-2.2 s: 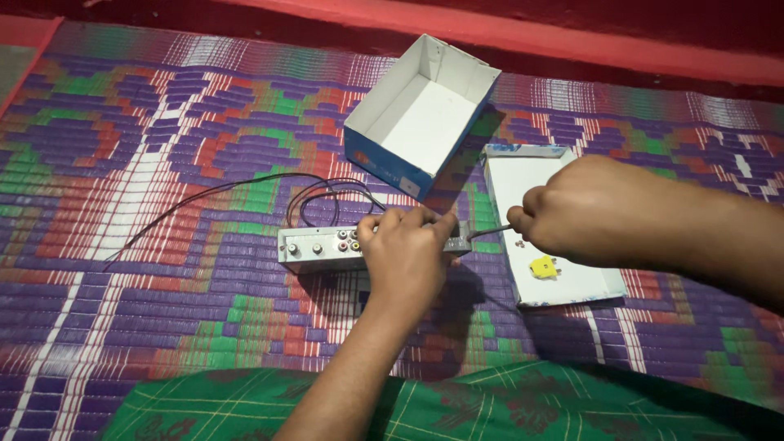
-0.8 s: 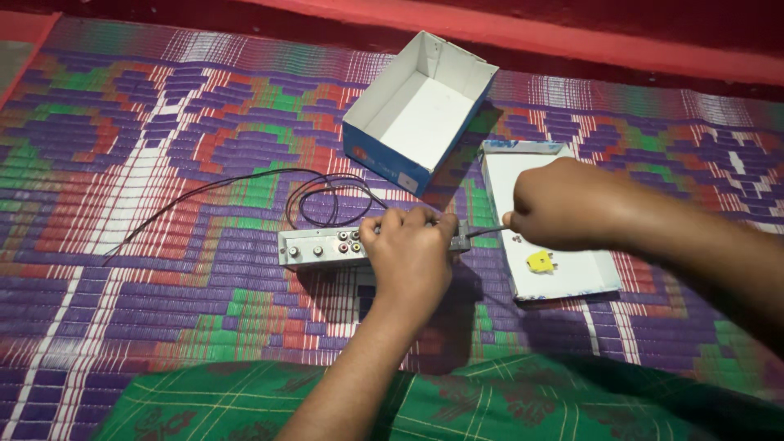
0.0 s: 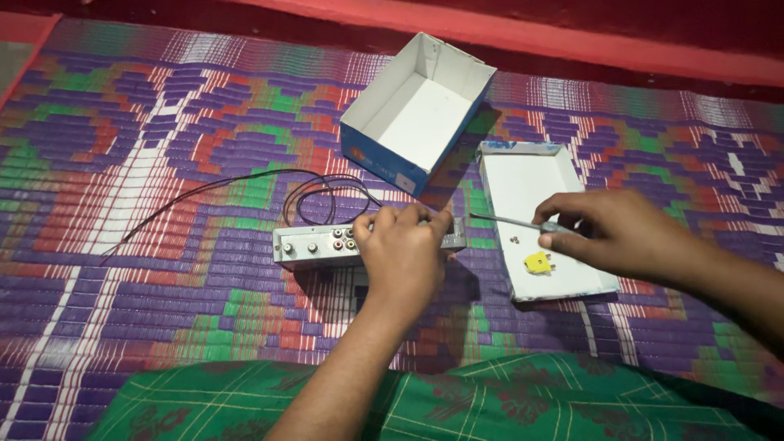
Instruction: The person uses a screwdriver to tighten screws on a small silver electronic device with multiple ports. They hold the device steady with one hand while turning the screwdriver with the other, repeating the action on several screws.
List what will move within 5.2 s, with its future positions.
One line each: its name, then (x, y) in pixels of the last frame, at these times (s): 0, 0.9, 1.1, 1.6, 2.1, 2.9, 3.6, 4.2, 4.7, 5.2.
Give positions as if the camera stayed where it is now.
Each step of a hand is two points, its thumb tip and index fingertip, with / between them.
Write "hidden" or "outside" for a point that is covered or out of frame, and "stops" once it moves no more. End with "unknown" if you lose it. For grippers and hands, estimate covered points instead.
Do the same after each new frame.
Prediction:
screwdriver: (533, 225) (519, 227) (521, 230) (529, 248) (520, 240) (515, 222) (505, 225) (509, 232) (521, 242) (517, 244)
left hand: (447, 250)/(450, 212) (449, 253)/(448, 216) (451, 251)/(451, 214) (446, 234)/(456, 222) (446, 240)/(455, 228) (447, 243)/(440, 216) stops
right hand: (538, 243)/(535, 219) (555, 235)/(508, 223) (562, 240)/(519, 228) (532, 257)/(532, 241) (515, 255)/(508, 230) (543, 227)/(506, 221) (526, 235)/(509, 232) (499, 230)/(523, 239) (517, 224)/(504, 257) (522, 266)/(512, 242)

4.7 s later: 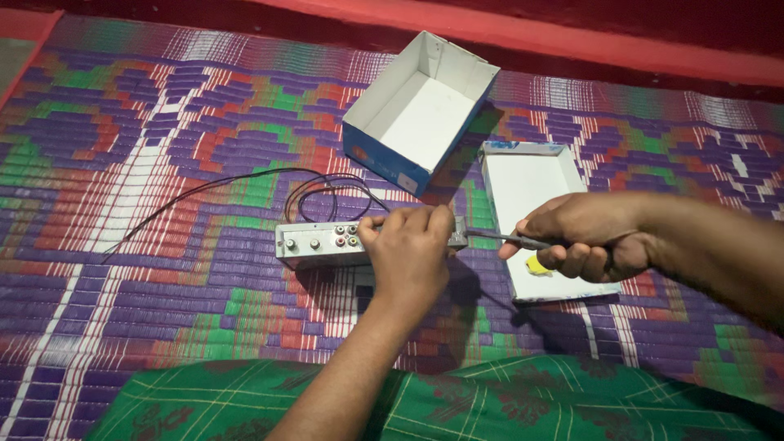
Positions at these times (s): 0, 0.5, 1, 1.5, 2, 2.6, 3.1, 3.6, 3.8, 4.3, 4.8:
screwdriver: (524, 241) (520, 244) (523, 225) (522, 221) (518, 215) (516, 212) (511, 222) (506, 224) (506, 232) (517, 251) (524, 229)
right hand: (521, 223)/(507, 256) (525, 265)/(514, 241) (551, 237)/(525, 221) (539, 232)/(519, 217) (551, 219)/(511, 213) (551, 216)/(509, 209) (553, 227)/(510, 209) (526, 239)/(528, 237) (497, 241)/(515, 242) (522, 242)/(510, 265) (514, 238)/(504, 246)

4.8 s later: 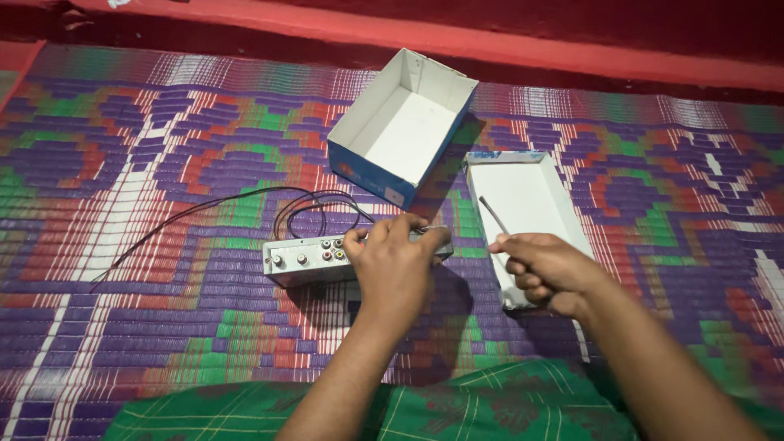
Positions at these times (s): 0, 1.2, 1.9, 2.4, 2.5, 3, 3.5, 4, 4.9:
screwdriver: (510, 236) (450, 243) (448, 260) (447, 274) (447, 274) (447, 274) (447, 274) (447, 274) hidden
black power cord: (289, 192) (289, 192) (289, 192) (289, 192) (289, 192) (283, 192) (281, 190) (318, 192) (349, 186)
left hand: (424, 249)/(445, 240) (364, 265)/(354, 222) (316, 281)/(279, 216) (312, 279)/(282, 241) (312, 283)/(281, 244) (310, 286)/(280, 247) (310, 270)/(304, 244) (305, 262)/(309, 241) (296, 259)/(302, 236)
right hand: (503, 245)/(494, 253) (451, 253)/(460, 231) (442, 252)/(439, 256) (451, 253)/(449, 244) (455, 230)/(453, 222) (414, 239)/(413, 230) (420, 227)/(419, 222) (458, 189)/(457, 192) (468, 203)/(465, 211)

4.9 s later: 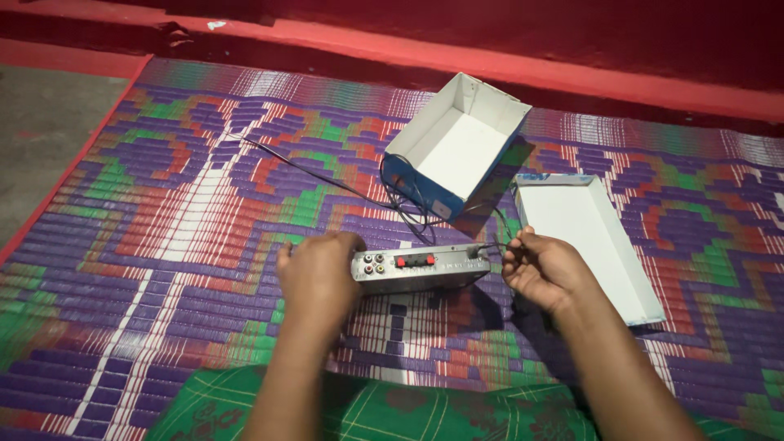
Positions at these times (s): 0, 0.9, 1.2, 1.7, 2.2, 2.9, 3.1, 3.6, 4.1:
black power cord: (407, 202) (387, 205) (386, 206) (371, 211) (370, 209) stops
left hand: (355, 267)/(363, 245) (373, 277)/(380, 256) (373, 277)/(381, 257) (363, 276)/(375, 266) (411, 288)/(430, 250) (432, 296)/(438, 226) (434, 298)/(439, 224) (431, 292)/(441, 228) (431, 302)/(444, 236)
right hand: (524, 228)/(521, 235) (456, 305)/(464, 293) (476, 276)/(465, 272) (487, 243)/(490, 240) (480, 243)/(481, 241) (473, 302)/(463, 282) (472, 305)/(452, 269) (469, 295)/(475, 285) (481, 293)/(481, 282)

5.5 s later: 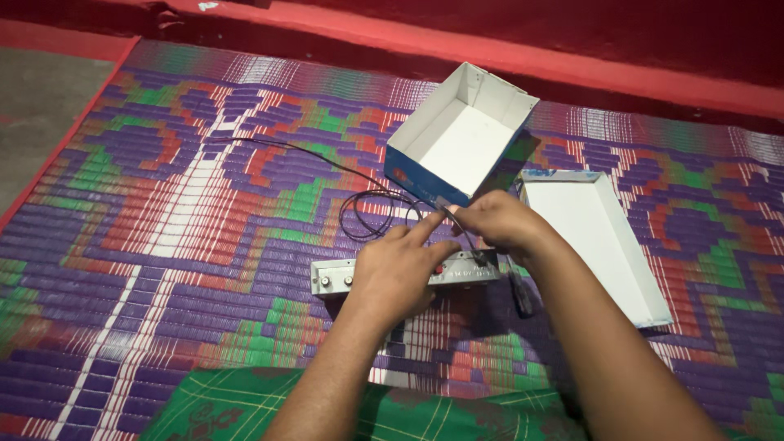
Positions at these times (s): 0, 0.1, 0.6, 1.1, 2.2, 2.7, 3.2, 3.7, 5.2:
black power cord: (381, 195) (381, 195) (449, 201) (512, 173) (507, 153) stops
left hand: (422, 296)/(456, 245) (423, 296)/(455, 245) (426, 288)/(452, 244) (427, 288)/(450, 243) (433, 285)/(446, 237) (445, 293)/(448, 227) (450, 294)/(460, 245) (450, 293)/(457, 244) (448, 289)/(444, 236)
right hand: (449, 209)/(469, 236) (447, 207)/(457, 235) (532, 170)/(537, 188) (641, 135)/(654, 161) (628, 222)/(616, 216) (554, 242)/(545, 240) (495, 233)/(489, 226) (480, 241)/(483, 230) (510, 235)/(511, 227)

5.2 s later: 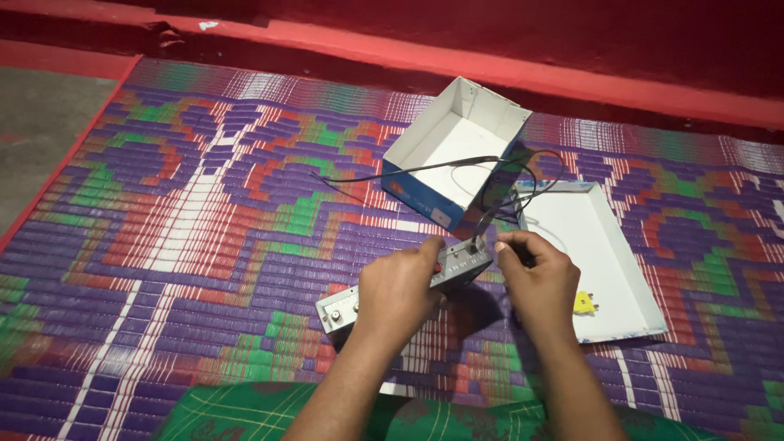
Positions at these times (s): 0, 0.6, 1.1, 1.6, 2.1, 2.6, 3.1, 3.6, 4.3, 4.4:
left hand: (441, 302)/(436, 249) (441, 299)/(436, 250) (440, 302)/(436, 263) (430, 294)/(437, 271) (429, 293)/(436, 270) (430, 293)/(439, 265) (430, 289)/(437, 270) (430, 292)/(439, 267) stops
right hand: (501, 247)/(503, 239) (457, 263)/(460, 247) (474, 262)/(471, 246) (469, 263)/(462, 252) (465, 263)/(460, 249) (463, 262)/(464, 251) (461, 269)/(466, 256) (463, 266)/(468, 255) (463, 262)/(469, 250) (462, 259)/(470, 249)

